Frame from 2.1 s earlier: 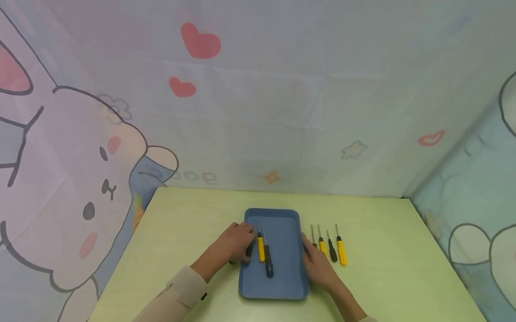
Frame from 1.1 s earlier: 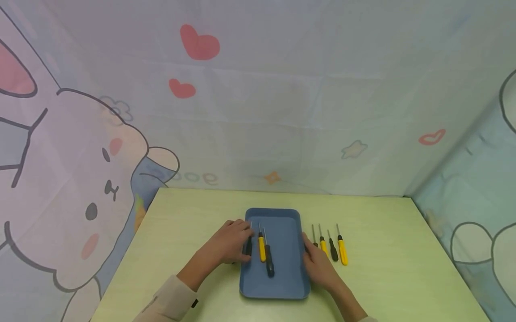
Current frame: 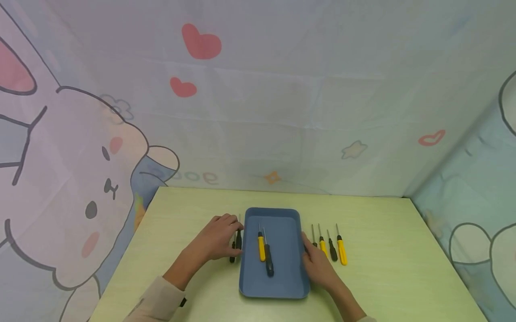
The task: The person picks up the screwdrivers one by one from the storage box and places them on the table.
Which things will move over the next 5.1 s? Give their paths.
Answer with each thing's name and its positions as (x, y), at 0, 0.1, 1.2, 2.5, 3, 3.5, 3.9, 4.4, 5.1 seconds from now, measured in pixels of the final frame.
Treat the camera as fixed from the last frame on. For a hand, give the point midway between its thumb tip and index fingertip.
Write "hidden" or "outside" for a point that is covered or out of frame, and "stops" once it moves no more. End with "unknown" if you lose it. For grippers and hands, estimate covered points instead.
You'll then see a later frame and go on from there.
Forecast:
small black screwdriver: (239, 235) (238, 236) (228, 235) (224, 240) stops
left hand: (241, 236) (241, 237) (230, 237) (226, 242) (228, 243) (228, 243) (228, 244) (227, 242) (229, 235)

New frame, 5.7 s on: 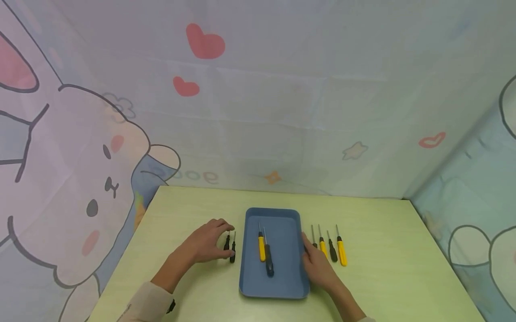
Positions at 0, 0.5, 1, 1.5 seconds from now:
left hand: (234, 236) (238, 237) (244, 237) (252, 238)

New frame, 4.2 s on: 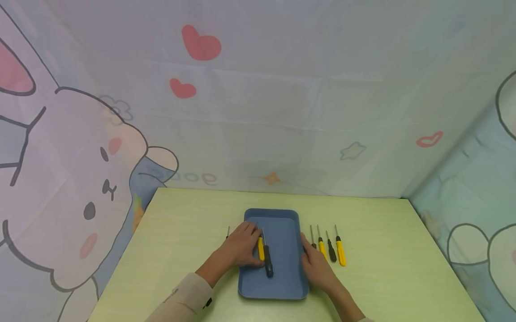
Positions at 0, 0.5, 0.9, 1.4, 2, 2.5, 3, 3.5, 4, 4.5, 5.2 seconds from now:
yellow-handled screwdriver: (260, 243) (260, 243) (259, 242) (258, 236) (253, 234) (253, 233) (254, 232) (251, 231) (246, 231) (241, 231) (234, 229)
left hand: (261, 241) (261, 241) (261, 241) (259, 237) (255, 235) (254, 235) (255, 233) (252, 232) (247, 233) (242, 233) (236, 231)

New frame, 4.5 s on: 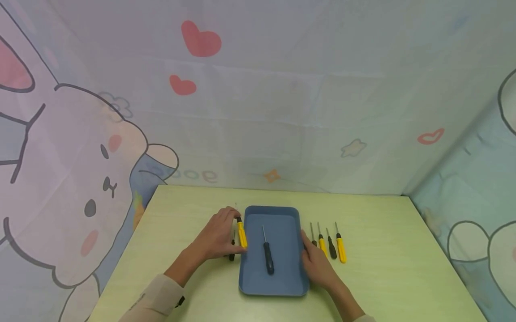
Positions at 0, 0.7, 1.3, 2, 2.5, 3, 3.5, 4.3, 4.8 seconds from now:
yellow-handled screwdriver: (241, 228) (234, 227) (229, 228) (224, 231) (221, 232) stops
left hand: (243, 230) (237, 228) (232, 230) (228, 232) (225, 233) stops

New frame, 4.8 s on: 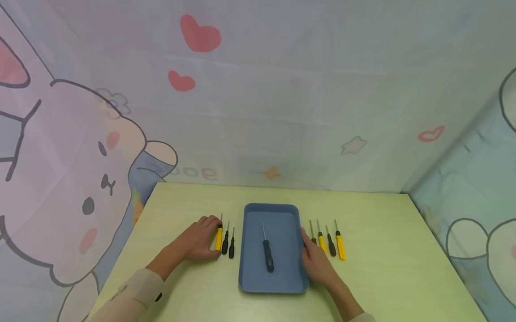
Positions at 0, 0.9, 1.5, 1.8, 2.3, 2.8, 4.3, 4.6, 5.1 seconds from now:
left hand: (222, 232) (221, 232) (221, 229) (222, 226) (227, 221) (230, 221) (245, 225) (248, 227) (252, 229)

